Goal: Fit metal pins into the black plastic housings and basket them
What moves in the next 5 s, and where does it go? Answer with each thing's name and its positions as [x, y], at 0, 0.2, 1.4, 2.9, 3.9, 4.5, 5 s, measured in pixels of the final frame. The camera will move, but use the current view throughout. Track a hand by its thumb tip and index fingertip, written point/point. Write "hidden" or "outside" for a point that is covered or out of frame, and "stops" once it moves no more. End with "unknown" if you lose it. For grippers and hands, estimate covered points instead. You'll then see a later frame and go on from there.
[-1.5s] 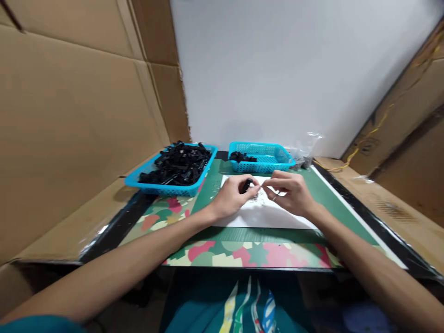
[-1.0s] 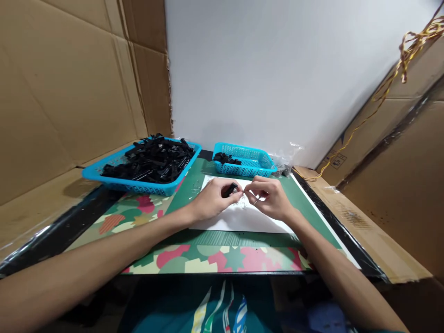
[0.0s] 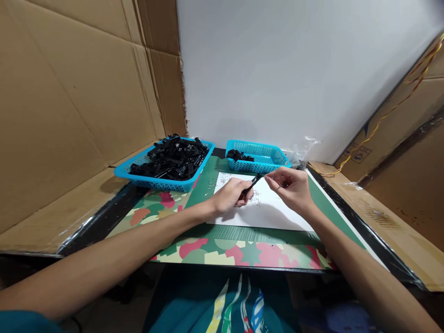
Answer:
black plastic housing: [250, 186] [254, 184] [258, 186] [260, 187] [261, 189] [257, 194] [257, 193]
left hand: [255, 180]/[247, 200] [256, 187]/[243, 202] [264, 188]/[243, 205] [258, 180]/[252, 201] [257, 182]/[261, 203] [261, 194]/[265, 200] [262, 201]/[266, 203]
right hand: [266, 179]/[268, 183] [264, 181]/[268, 187] [263, 186]/[268, 193] [267, 188]/[267, 186] [269, 191]/[267, 189] [274, 198]/[275, 199] [276, 198]/[275, 201]

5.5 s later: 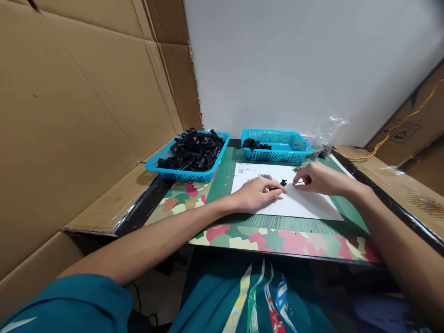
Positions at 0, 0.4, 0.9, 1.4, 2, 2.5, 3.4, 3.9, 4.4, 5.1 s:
black plastic housing: [279, 185] [280, 183] [283, 174] [281, 173] [279, 170] [277, 164] [283, 182] [284, 185] stops
left hand: [283, 192]/[287, 195] [283, 193]/[286, 196] [285, 184]/[289, 190] [283, 184]/[288, 188] [290, 179]/[288, 182] [285, 167]/[281, 174] [288, 186]/[286, 196] [287, 190]/[281, 202] [287, 189]/[280, 203] [289, 190]/[284, 199]
right hand: [298, 186]/[294, 187] [298, 186]/[296, 188] [297, 185]/[299, 186] [292, 184]/[295, 187] [288, 176]/[290, 184] [284, 166]/[286, 171] [293, 182]/[299, 183] [291, 184]/[295, 186] [292, 183]/[299, 186] [290, 169]/[291, 175]

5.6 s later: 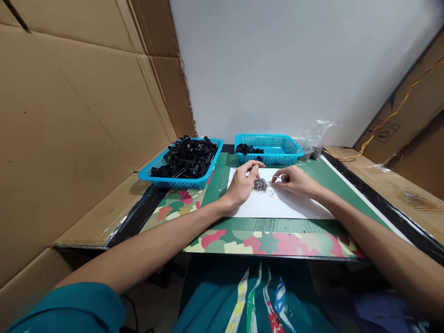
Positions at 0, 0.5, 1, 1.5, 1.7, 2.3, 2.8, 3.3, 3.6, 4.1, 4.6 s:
black plastic housing: [258, 162] [260, 165] [261, 166] [260, 169] [260, 167] [262, 165] [265, 170] [266, 169] [267, 170] [265, 167] [265, 164]
left hand: [260, 165]/[265, 167] [267, 173]/[272, 176] [267, 175]/[272, 180] [268, 179]/[271, 179] [272, 180]/[271, 179] [274, 174]/[270, 177] [276, 176]/[272, 182] [275, 175]/[272, 182] [275, 177]/[271, 182] [277, 176]/[271, 181] [271, 172]/[263, 157]
right hand: [273, 183]/[273, 185] [276, 185]/[278, 189] [274, 186]/[276, 190] [273, 176]/[276, 181] [271, 175]/[276, 180] [272, 176]/[273, 178] [273, 177]/[271, 179] [274, 177]/[275, 181] [277, 177]/[274, 180] [273, 177]/[275, 181] [281, 174]/[278, 176]

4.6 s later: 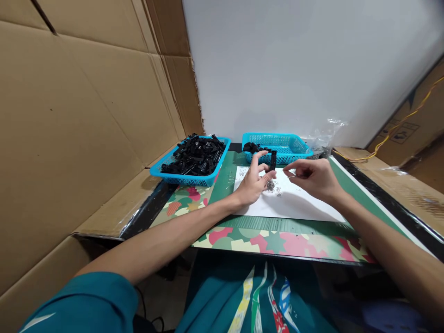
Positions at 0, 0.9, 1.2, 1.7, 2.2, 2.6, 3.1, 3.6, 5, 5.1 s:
black plastic housing: [273, 162] [277, 163] [278, 165] [279, 167] [279, 179] [281, 179] [289, 188] [285, 193] [288, 184] [281, 174]
thin metal rod tool: hidden hidden hidden hidden hidden hidden [303, 166] [289, 175] hidden hidden
left hand: [279, 170]/[271, 155] [285, 176]/[285, 175] [286, 177]/[287, 176] [285, 180]/[281, 187] [284, 172]/[281, 193] [286, 181]/[283, 173] [284, 191]/[282, 186] [282, 196]/[280, 196] [282, 185]/[278, 185] [278, 174]/[272, 174]
right hand: [289, 173]/[286, 175] [286, 177]/[283, 180] [285, 177]/[282, 181] [283, 178]/[280, 182] [283, 178]/[282, 180] [286, 180]/[288, 184] [292, 166]/[293, 175] [282, 168]/[289, 184] [300, 150]/[305, 175] [302, 149]/[308, 174]

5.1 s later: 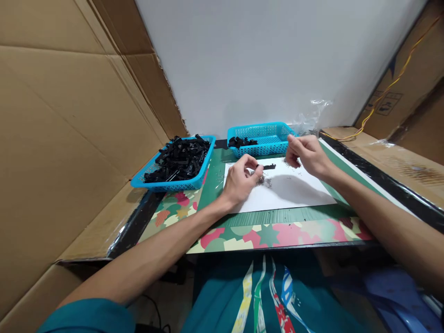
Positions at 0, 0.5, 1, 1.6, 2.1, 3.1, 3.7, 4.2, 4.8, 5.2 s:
black plastic housing: [266, 167] [249, 153] [252, 154] [255, 155] [257, 157] [264, 163] [260, 165] [285, 182] stops
left hand: [264, 168]/[258, 169] [252, 160]/[249, 158] [257, 165]/[260, 164] [259, 168]/[262, 167] [259, 171]/[265, 169] [268, 169]/[266, 177] [267, 173]/[266, 177] [281, 193]/[281, 194] stops
right hand: [283, 139]/[294, 163] [266, 174]/[267, 174] [266, 176]/[268, 177] [269, 174]/[270, 175] [268, 176]/[273, 175] [266, 173]/[269, 171] [276, 175]/[280, 177] [285, 178]/[288, 180] [286, 173]/[293, 172] [285, 169]/[292, 168]

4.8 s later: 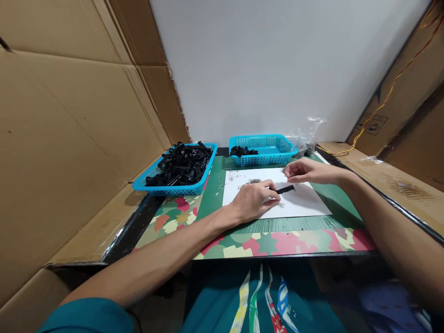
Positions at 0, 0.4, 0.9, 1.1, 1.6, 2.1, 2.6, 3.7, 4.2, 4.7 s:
black plastic housing: [283, 190] [284, 192] [269, 170] [270, 172] [272, 187] stops
left hand: [280, 201]/[280, 202] [279, 203]/[278, 203] [273, 182]/[278, 175] [275, 181]/[268, 165] [279, 192]/[277, 188] [279, 191]/[277, 192] [279, 192]/[276, 196] [281, 194]/[279, 194] [279, 193]/[278, 198] [280, 192]/[279, 191]
right hand: [287, 182]/[293, 182] [286, 178]/[292, 178] [281, 166]/[287, 165] [279, 169]/[284, 167] [279, 184]/[287, 183] [277, 183]/[281, 185] [275, 184]/[281, 186] [271, 164]/[280, 177] [272, 170]/[282, 181] [288, 148]/[297, 167]

